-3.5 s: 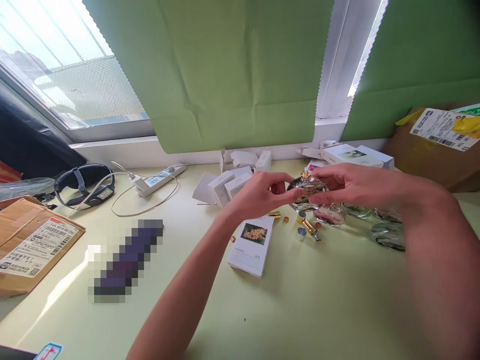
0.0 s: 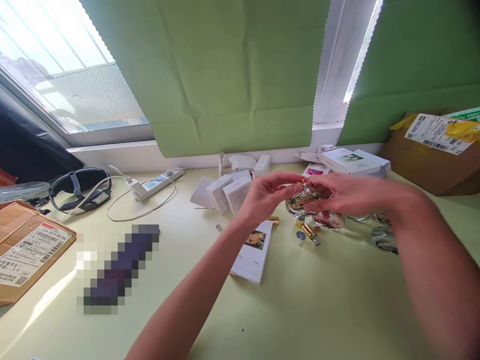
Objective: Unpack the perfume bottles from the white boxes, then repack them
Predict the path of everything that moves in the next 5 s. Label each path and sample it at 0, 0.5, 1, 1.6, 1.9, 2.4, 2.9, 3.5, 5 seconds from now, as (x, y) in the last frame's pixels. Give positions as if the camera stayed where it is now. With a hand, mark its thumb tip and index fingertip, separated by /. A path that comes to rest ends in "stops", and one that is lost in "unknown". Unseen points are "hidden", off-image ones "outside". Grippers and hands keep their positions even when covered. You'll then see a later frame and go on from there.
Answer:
round glass perfume bottle: (301, 200) (301, 197) (301, 194) (299, 191) (298, 191) (298, 191) (296, 191) (293, 190) (285, 185)
small gold spray nozzle: (304, 181) (303, 180) (300, 178) (299, 176) (297, 177) (297, 178) (295, 178) (293, 176) (285, 168)
left hand: (304, 189)/(306, 181) (303, 186)/(304, 179) (305, 200)/(305, 174) (302, 195)/(304, 169) (302, 194)/(304, 170) (300, 194)/(302, 171) (299, 195)/(302, 171) (297, 192)/(298, 169) (289, 184)/(288, 164)

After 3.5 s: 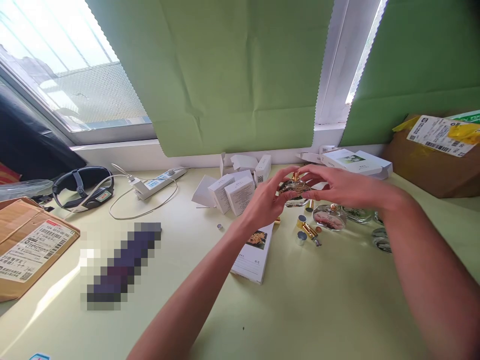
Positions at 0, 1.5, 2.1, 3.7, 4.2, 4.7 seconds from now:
round glass perfume bottle: (295, 190) (287, 185) (286, 184) (283, 204) (282, 208) (283, 209)
small gold spray nozzle: (295, 176) (288, 168) (287, 168) (282, 197) hidden hidden
left hand: (299, 192)/(301, 169) (291, 184)/(290, 164) (289, 183)/(290, 164) (287, 204)/(285, 189) (289, 194)/(285, 196) (287, 194)/(282, 195)
right hand: (301, 193)/(292, 174) (295, 183)/(287, 158) (293, 183)/(287, 161) unknown

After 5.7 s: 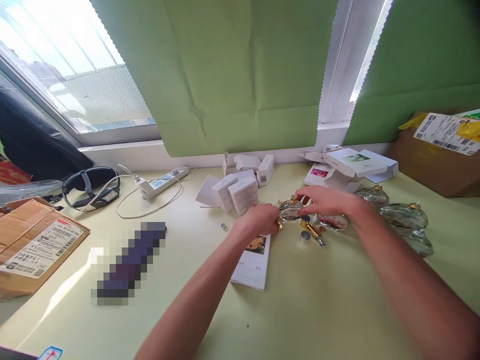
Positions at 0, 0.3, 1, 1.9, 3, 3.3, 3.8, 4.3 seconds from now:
round glass perfume bottle: (291, 210) (290, 210) (279, 213) (279, 214) (282, 211) stops
gold perfume cap: (278, 224) (274, 211) (280, 202) (281, 203) (284, 200) stops
white perfume box with orange flower picture: (252, 256) (252, 256) (252, 256) (252, 256) (248, 256) (248, 242) (262, 221) (262, 219)
left hand: (277, 231)/(276, 228) (275, 216)/(269, 214) (285, 191)/(280, 197) (283, 191)/(279, 199) (273, 238)/(269, 230) (280, 219)/(268, 218) (275, 198)/(264, 211) (266, 201)/(276, 199)
right hand: (298, 214)/(296, 205) (296, 214)/(295, 206) (287, 215)/(284, 205) (283, 216)/(281, 207) (287, 215)/(287, 211) stops

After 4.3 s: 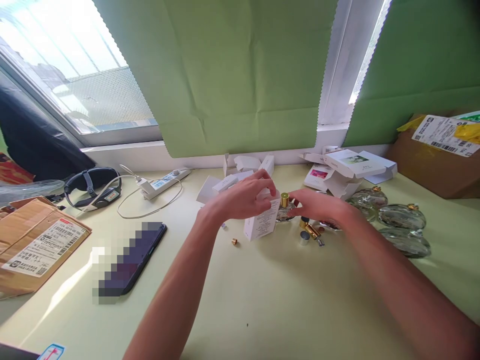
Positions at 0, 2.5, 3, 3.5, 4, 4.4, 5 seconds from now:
round glass perfume bottle: (284, 213) hidden (289, 200) stops
gold perfume cap: (284, 200) hidden (293, 187) (293, 187) (293, 187) (293, 187) hidden
white perfume box with orange flower picture: (262, 217) (257, 217) (256, 218) (257, 217) (260, 214) (261, 213) (255, 271)
plain white cardboard box liner: (342, 186) (342, 186) (336, 183) (334, 175) (319, 148) (302, 162) (284, 188)
left hand: (266, 201)/(275, 199) (269, 200)/(264, 210) (268, 198)/(266, 207) (272, 198)/(265, 208) (274, 194)/(262, 207) (278, 199)/(272, 187) (286, 180)/(295, 166)

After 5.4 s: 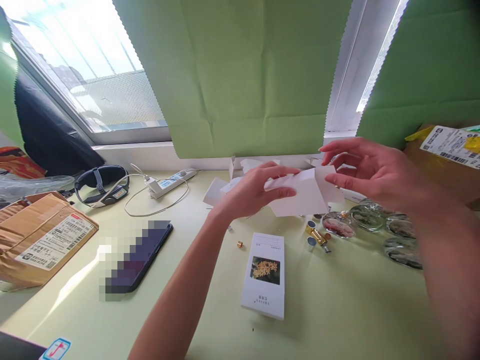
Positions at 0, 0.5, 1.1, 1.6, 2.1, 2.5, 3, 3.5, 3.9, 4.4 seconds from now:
plain white cardboard box liner: (304, 193) (310, 193) (309, 187) (318, 182) (322, 178) (327, 182) (316, 193) (316, 192) (318, 182) (317, 169)
left hand: (296, 190)/(302, 174) (297, 190)/(308, 175) (311, 194)/(325, 172) (287, 191)/(297, 166) (301, 197)/(318, 174) (319, 209)/(338, 167) (314, 238)/(318, 161) (313, 237)/(319, 166) (321, 225)/(318, 163) (309, 204)/(314, 171)
right hand: (329, 179)/(322, 153) (329, 165)/(325, 146) (320, 180)/(297, 175) (334, 181)/(321, 161) (340, 156)/(319, 160) (338, 150)/(315, 158) (314, 165)/(312, 137) (305, 179)/(310, 137) (308, 164)/(327, 128) (324, 160)/(315, 140)

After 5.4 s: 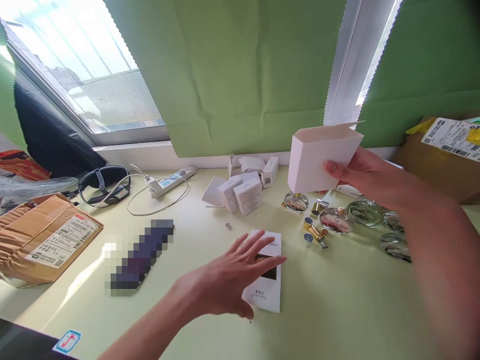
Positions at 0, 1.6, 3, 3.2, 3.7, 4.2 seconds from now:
white perfume box with orange flower picture: (265, 270) hidden (279, 222) stops
plain white cardboard box liner: (323, 159) (285, 185) hidden (275, 192) stops
right hand: (327, 164)/(313, 143) (295, 199)/(277, 171) unknown

